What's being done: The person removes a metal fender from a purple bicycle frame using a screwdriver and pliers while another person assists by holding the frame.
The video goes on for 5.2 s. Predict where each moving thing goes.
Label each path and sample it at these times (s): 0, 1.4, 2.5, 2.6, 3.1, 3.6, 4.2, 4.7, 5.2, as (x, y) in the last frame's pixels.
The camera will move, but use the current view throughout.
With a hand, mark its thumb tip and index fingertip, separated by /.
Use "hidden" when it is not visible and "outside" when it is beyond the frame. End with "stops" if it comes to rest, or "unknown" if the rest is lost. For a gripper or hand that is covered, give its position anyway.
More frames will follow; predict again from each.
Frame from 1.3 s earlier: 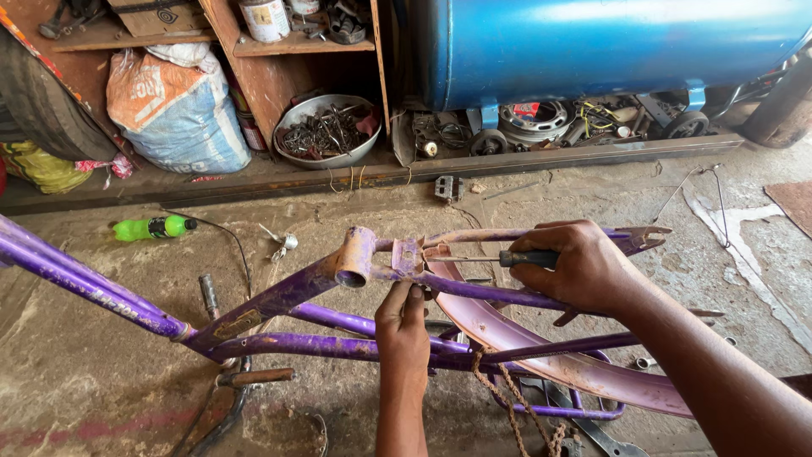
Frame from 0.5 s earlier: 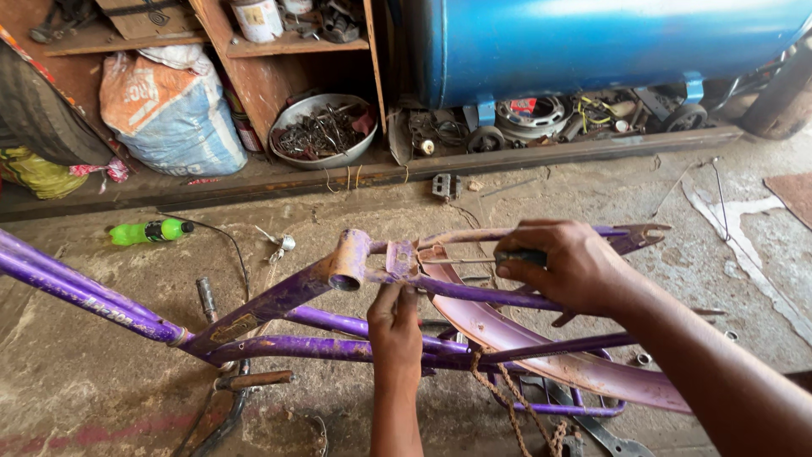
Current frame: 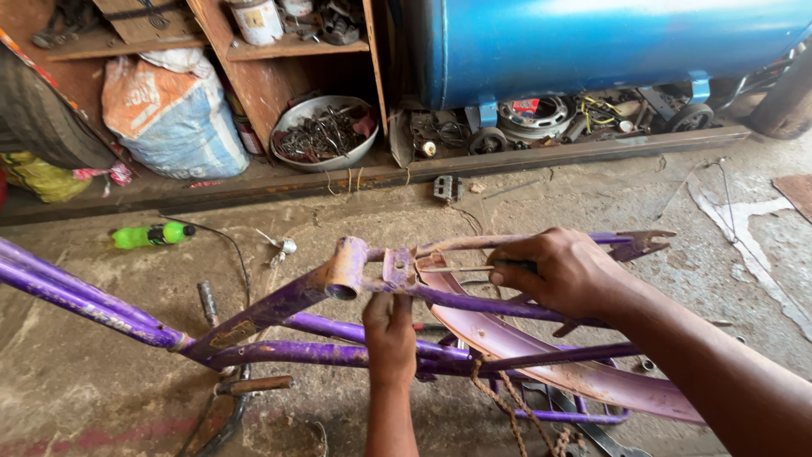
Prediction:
left hand: (404, 288)/(414, 300) (401, 291)/(417, 288) (404, 298)/(418, 289) (404, 296)/(419, 294) (404, 297)/(419, 288) (410, 303)/(419, 316) (400, 300)/(414, 305) (403, 297)/(418, 297) (408, 294)/(422, 310)
right hand: (489, 278)/(492, 263) (485, 276)/(491, 255) (489, 272)/(491, 277) (487, 272)/(497, 280) (487, 273)/(506, 290) (494, 279)/(500, 292) (500, 287)/(496, 270) (505, 286)/(497, 269) (499, 281)/(500, 268)

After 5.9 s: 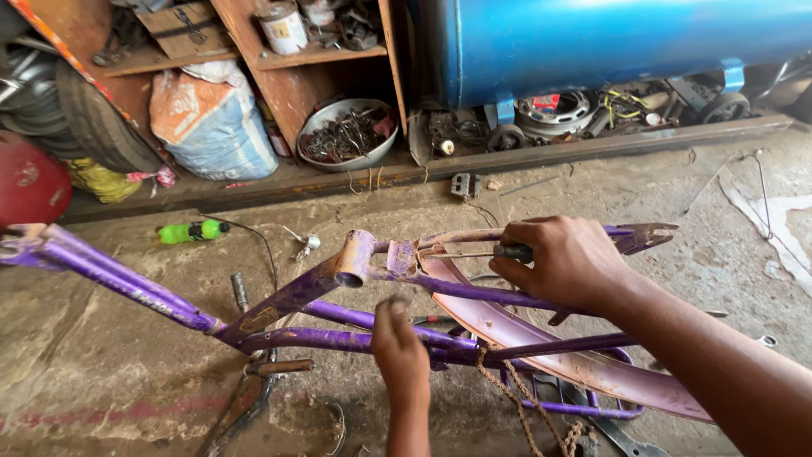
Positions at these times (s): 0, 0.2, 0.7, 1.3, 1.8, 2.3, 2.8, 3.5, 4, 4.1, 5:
curved purple metal fender: (590, 373) (590, 373) (590, 373) (664, 396) (627, 343) (679, 279) (638, 331) (703, 300) (770, 285) (768, 293) (657, 334)
blue-handled screwdriver: (497, 254) (513, 249) (424, 250) (395, 289) (398, 283) (397, 285) (397, 283) (405, 291) (412, 280) (412, 279) (410, 291)
small silver wrench: (397, 305) (361, 310) (382, 218) (380, 196) (384, 190) (386, 190) (387, 191) (411, 193) (418, 180) (420, 180) (408, 186)
purple bicycle frame: (348, 341) (348, 341) (362, 357) (373, 361) (371, 352) (371, 351) (366, 353) (365, 358) (369, 360) (372, 359) (359, 363)
left hand: (398, 306)/(411, 301) (372, 321)/(397, 325) (402, 218)/(398, 218) (391, 208)/(396, 193) (394, 208)/(402, 195) (397, 207)/(402, 197) (395, 208)/(402, 198) (413, 209)/(421, 198) (418, 202)/(429, 195) (421, 199)/(428, 193) (409, 209)/(419, 200)
right hand: (497, 264)/(508, 251) (510, 263)/(528, 247) (439, 269)/(451, 258) (562, 386)/(563, 352) (628, 359)/(622, 330) (751, 310)/(719, 262) (642, 368)/(678, 342) (707, 350)/(733, 297) (735, 319)/(740, 264) (729, 330)/(745, 270) (664, 358)/(660, 350)

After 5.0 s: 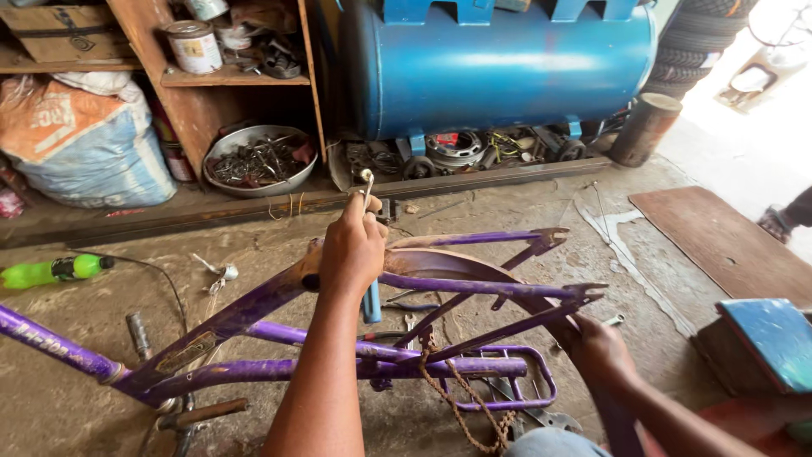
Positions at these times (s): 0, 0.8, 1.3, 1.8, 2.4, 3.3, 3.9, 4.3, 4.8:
curved purple metal fender: (552, 317) (594, 158) (613, 190) (587, 176) (426, 101) (436, 66) (409, 58) (383, 60) (529, 108)
blue-handled screwdriver: (370, 291) (378, 276) (380, 287) (293, 262) (295, 272) (313, 273) (312, 275) (320, 294) (329, 317)
small silver wrench: (367, 193) (352, 197) (395, 217) (310, 221) (311, 232) (339, 252) (340, 251) (342, 258) (332, 258)
purple bicycle frame: (317, 371) (317, 365) (321, 369) (310, 370) (287, 371) (283, 369) (279, 368) (277, 369) (272, 368)
left hand: (368, 214)/(376, 207) (360, 211)/(372, 205) (396, 223)/(392, 244) (312, 223)/(321, 252) (303, 238)/(311, 241) (333, 251)/(320, 244) (335, 249)/(319, 241) (343, 252)/(330, 259) (362, 254)/(331, 256)
right hand: (560, 334)/(556, 329) (671, 155)/(659, 153) (582, 195)/(597, 178) (637, 173)/(613, 169) (376, 6)/(378, 11) outside/(457, 18) outside (379, 65)/(357, 73) (501, 130)/(493, 136)

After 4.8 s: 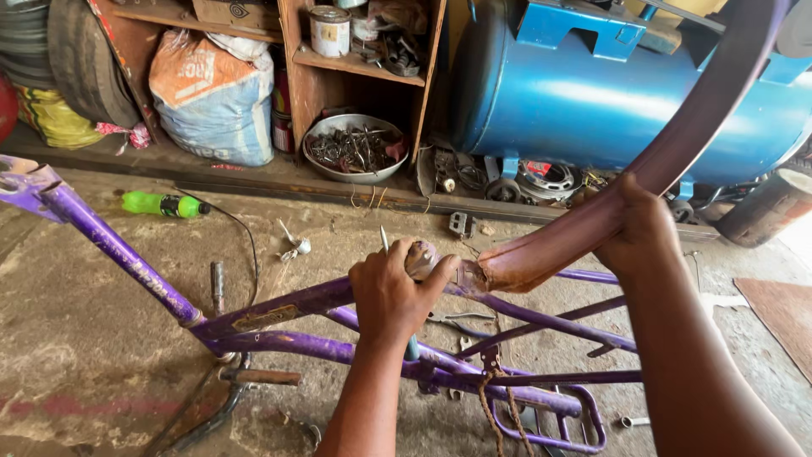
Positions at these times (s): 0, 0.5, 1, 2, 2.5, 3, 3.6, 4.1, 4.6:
curved purple metal fender: (666, 159) (682, 214) (733, 213) (751, 188) (499, 94) (449, 75) (688, 204) (376, 129) (374, 173)
purple bicycle frame: (340, 352) (345, 354) (343, 348) (348, 353) (359, 346) (353, 347) (347, 353) (353, 342) (354, 346)
left hand: (455, 264)/(416, 257) (452, 265)/(413, 251) (446, 262)/(403, 243) (445, 263)/(405, 243) (458, 276)/(419, 245) (462, 288)/(417, 245) (456, 292)/(410, 247) (456, 284)/(417, 244) (458, 294)/(413, 270)
right hand: (627, 175)/(613, 178) (656, 196)/(634, 221) (685, 210)/(653, 238) (670, 196)/(660, 206) (479, 123)/(511, 108) (441, 138)/(445, 130) (658, 173)/(651, 194) (374, 187)/(430, 129) (423, 215)/(436, 167)

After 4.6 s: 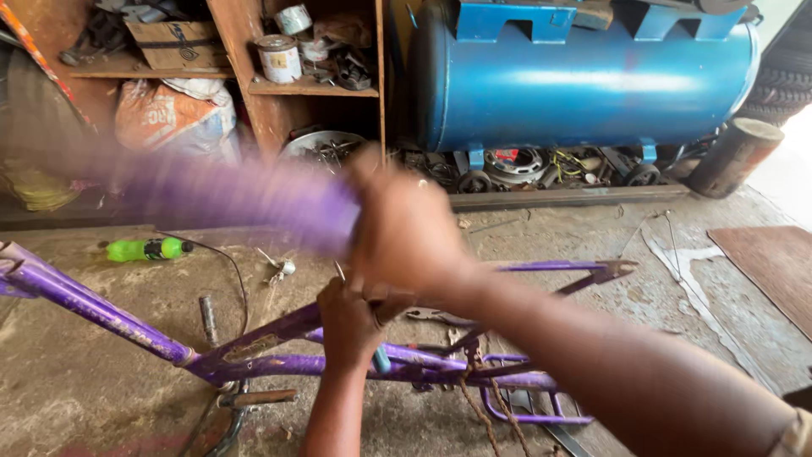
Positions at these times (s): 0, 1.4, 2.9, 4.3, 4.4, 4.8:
curved purple metal fender: (298, 203) (325, 136) (296, 110) (535, 219) (520, 177) (221, 146)
left hand: (415, 299)/(375, 282) (414, 300)/(369, 260) (415, 292)/(365, 258) (400, 295)/(363, 260) (403, 296)/(363, 258) (397, 280)/(385, 275)
right hand: (354, 234)/(357, 186) (338, 179)/(335, 174) (311, 160)/(313, 142) (548, 146)/(541, 153) (539, 125)/(531, 135) (255, 203)/(267, 169)

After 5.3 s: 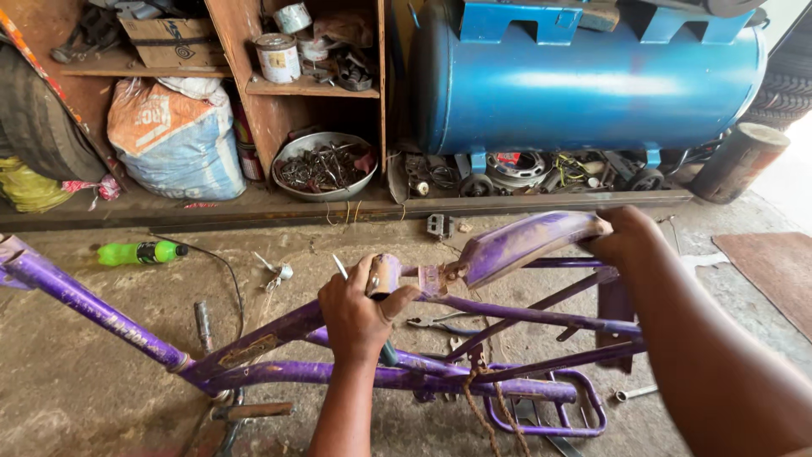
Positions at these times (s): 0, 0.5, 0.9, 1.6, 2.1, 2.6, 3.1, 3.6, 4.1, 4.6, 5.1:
curved purple metal fender: (577, 226) (267, 160) (536, 139) (579, 187) (510, 122) (535, 114) (592, 166) (585, 170) (445, 238) stops
blue-handled screwdriver: (378, 336) (384, 336) (381, 332) (381, 332) (385, 337) (385, 336) (385, 334) (388, 337) (369, 319) (421, 272) (463, 277)
small silver wrench: (373, 282) (375, 282) (375, 282) (374, 284) (380, 282) (384, 282) (382, 282) (383, 285) (331, 266) (438, 279) (423, 239)
purple bicycle frame: (325, 373) (327, 372) (327, 374) (327, 374) (328, 380) (328, 380) (327, 383) (332, 377) (336, 382) (368, 389) (379, 383)
left hand: (416, 293)/(371, 261) (426, 290)/(375, 261) (421, 286)/(368, 257) (418, 287)/(371, 258) (423, 290)/(372, 259) (426, 293)/(376, 257) (422, 294)/(371, 259) (407, 282)/(377, 257) (342, 261)/(353, 275) (430, 297)/(432, 272) (446, 232)/(449, 207)
right hand: (598, 164)/(583, 163) (296, 232)/(295, 205) (528, 109)/(528, 116) (510, 254)/(467, 230) (507, 228)/(468, 225) (513, 230)/(454, 227) (562, 217)/(509, 194) (552, 229)/(511, 145) (472, 300)/(477, 253) (485, 294)/(473, 283) (467, 310)/(464, 295)

